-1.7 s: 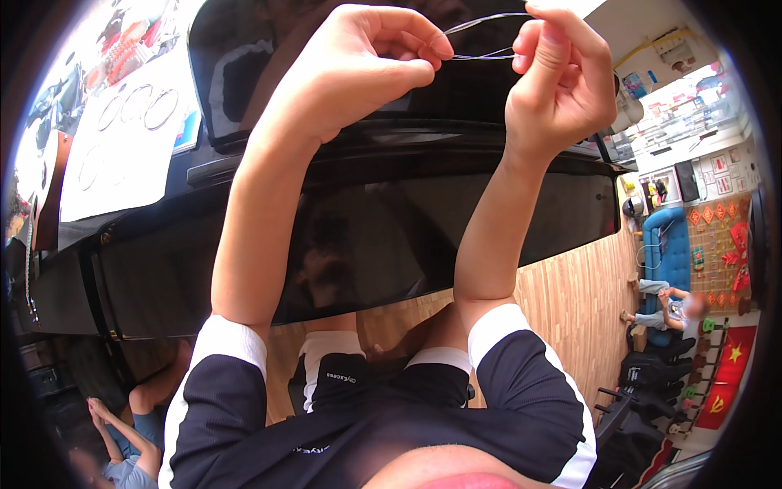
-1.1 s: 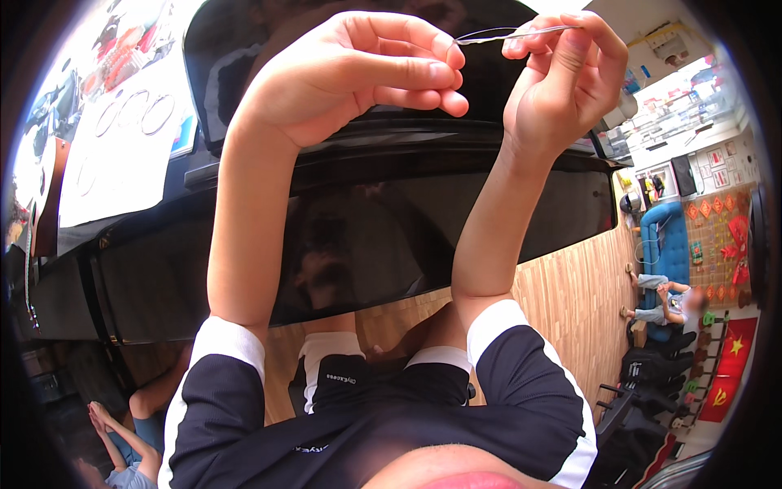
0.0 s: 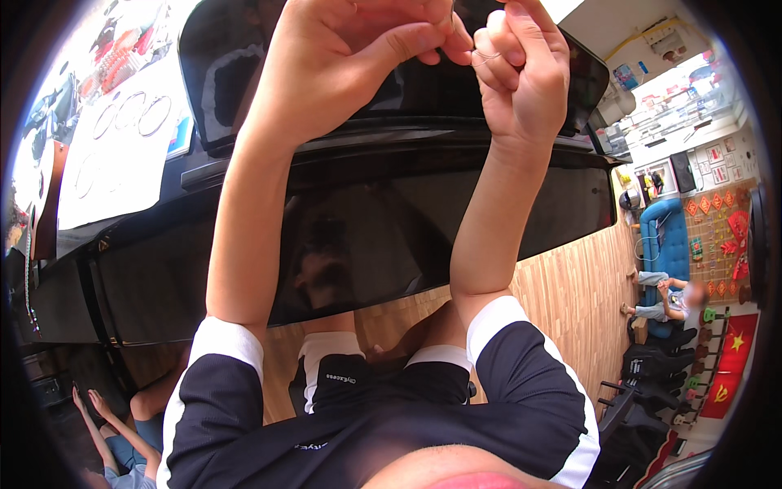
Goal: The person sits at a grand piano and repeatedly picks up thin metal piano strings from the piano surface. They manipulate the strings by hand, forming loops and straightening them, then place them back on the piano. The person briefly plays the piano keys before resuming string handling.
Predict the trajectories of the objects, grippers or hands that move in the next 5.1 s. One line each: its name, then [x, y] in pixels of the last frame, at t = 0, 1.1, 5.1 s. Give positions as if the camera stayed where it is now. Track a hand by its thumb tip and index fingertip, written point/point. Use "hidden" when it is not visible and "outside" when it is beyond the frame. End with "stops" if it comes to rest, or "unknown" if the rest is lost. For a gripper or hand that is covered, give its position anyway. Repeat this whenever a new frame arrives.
thin silver wire coil: [481, 22] [448, 23] hidden
left hand: [440, 28]/[443, 26] outside/[464, 16] unknown
right hand: [518, 2]/outside [490, 3]/outside unknown

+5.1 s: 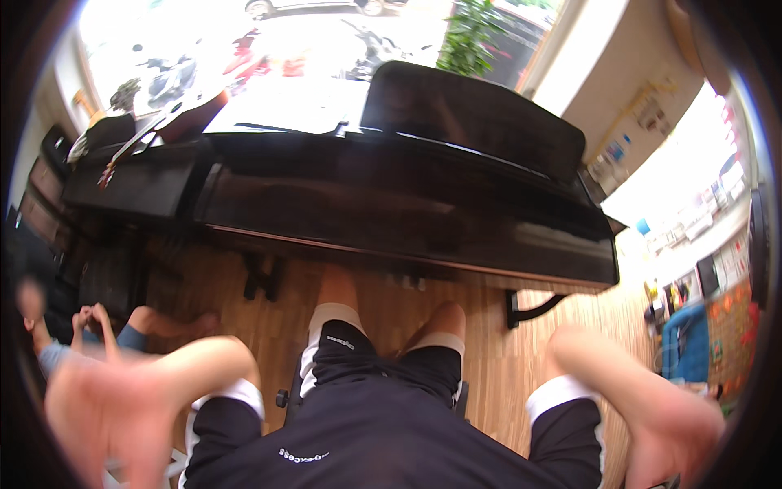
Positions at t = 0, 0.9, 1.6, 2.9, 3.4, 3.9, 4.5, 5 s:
left hand: [127, 398]/[117, 356] [296, 111]/[293, 111] [267, 96]/[267, 91] [442, 193]/[447, 188] [446, 192]/[450, 188] [444, 190]/[450, 182] [445, 194]/[447, 190] [447, 190]/[452, 185]
right hand: [649, 459]/[653, 452] [440, 248]/[443, 234] [435, 245]/[439, 231] [462, 202]/[460, 189] stops

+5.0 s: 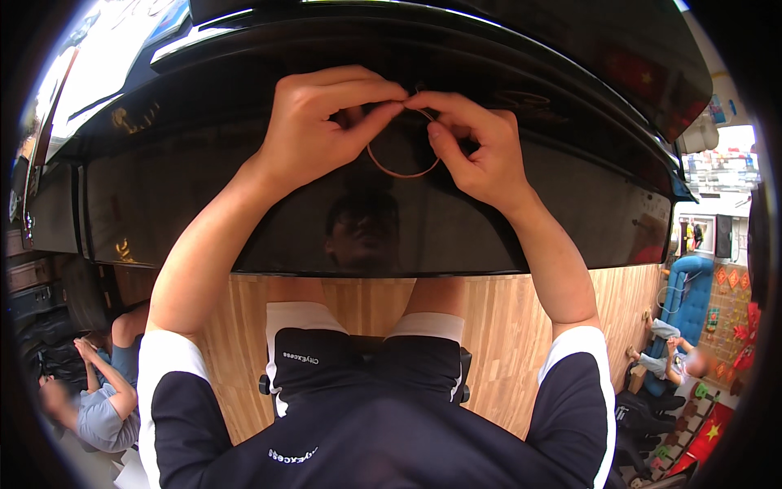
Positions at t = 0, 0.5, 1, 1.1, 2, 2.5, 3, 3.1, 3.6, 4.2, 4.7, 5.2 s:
copper-colored metal string: [404, 142] [406, 132] [415, 144] [417, 143] [425, 155] [421, 145] [419, 99] [401, 107] [390, 135] [404, 152] [423, 148] [412, 153]
left hand: [389, 106]/[398, 92] [383, 92]/[392, 78] [391, 128]/[404, 119] [388, 129]/[403, 122] [406, 124]/[405, 134] [400, 129]/[397, 141] [383, 134]/[392, 142] [386, 143]/[397, 143] [352, 94]/[364, 128] [399, 137]/[400, 120] [399, 134]/[428, 95] [388, 134]/[421, 94]
right hand: [435, 130]/[414, 107] [438, 117]/[424, 102] [442, 113]/[431, 105] [441, 112]/[434, 100] [436, 119]/[435, 114] [451, 110]/[437, 113] [438, 150]/[423, 161] [443, 144]/[430, 163] [462, 137]/[451, 141] [443, 165]/[441, 168] [440, 151]/[439, 150] [451, 139]/[431, 108]

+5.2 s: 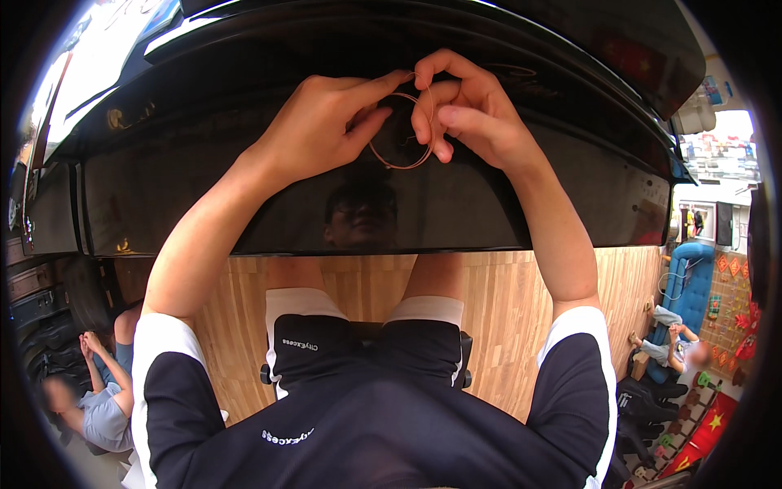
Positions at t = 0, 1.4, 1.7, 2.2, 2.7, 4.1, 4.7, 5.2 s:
copper-colored metal string: [402, 130] [371, 92] [369, 102] [383, 125] [377, 130] [390, 148] [396, 148] [409, 140]
left hand: [378, 113]/[409, 73] [364, 62]/[352, 48] [365, 60]/[357, 59] [380, 96]/[378, 82] [386, 111]/[383, 103] [389, 111]/[389, 103] [381, 124]/[374, 123] [374, 110]/[367, 110]
right hand: [439, 113]/[418, 85] [424, 90]/[411, 93] [412, 108]/[400, 107] [431, 113]/[418, 100] [440, 85]/[426, 90] [414, 115]/[405, 102] [452, 70]/[460, 64] [446, 72]/[452, 68]

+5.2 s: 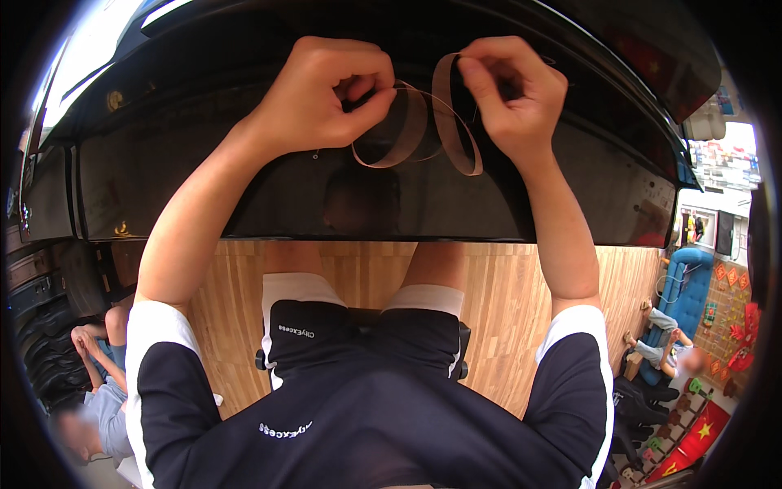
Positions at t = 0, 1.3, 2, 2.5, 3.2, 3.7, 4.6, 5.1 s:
copper-colored metal string: [418, 126] [518, 179] [654, 304] hidden outside outside [593, 39] [597, 35]
left hand: [382, 94]/[375, 93] [382, 84]/[394, 83] [446, 158]/[460, 166] [531, 475]/[506, 449] unknown
right hand: [460, 57]/[467, 54] [458, 81]/[442, 90] [440, 68]/[430, 69] [354, 166]/[330, 185] unknown

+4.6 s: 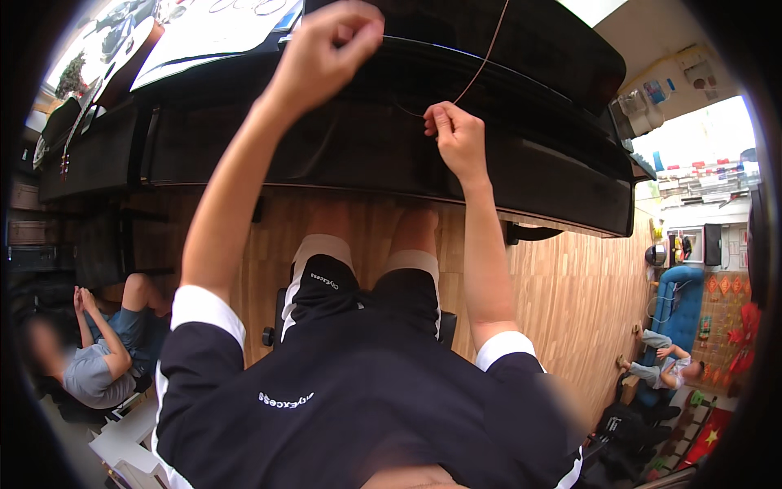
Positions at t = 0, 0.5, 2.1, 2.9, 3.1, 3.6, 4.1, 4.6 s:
copper-colored metal string: [484, 62] [485, 60] [515, 86] [515, 86] [515, 86] hidden hidden hidden
glossy black piano key lid: [391, 149] [391, 149] [440, 168] [417, 131] [417, 121] [356, 87] stops
left hand: [372, 38]/[372, 32] [347, 194]/[366, 159] [325, 180]/[336, 166] [337, 133]/[349, 116] [340, 129]/[349, 105] [263, 170]/[250, 155] [242, 189]/[226, 172] [240, 186]/[223, 171]
right hand: [435, 106]/[427, 116] [430, 93]/[425, 94] [499, 196]/[489, 197] [513, 156]/[503, 156] [513, 140]/[502, 141] [519, 115]/[511, 112] [426, 153]/[433, 136] [427, 162]/[430, 143]

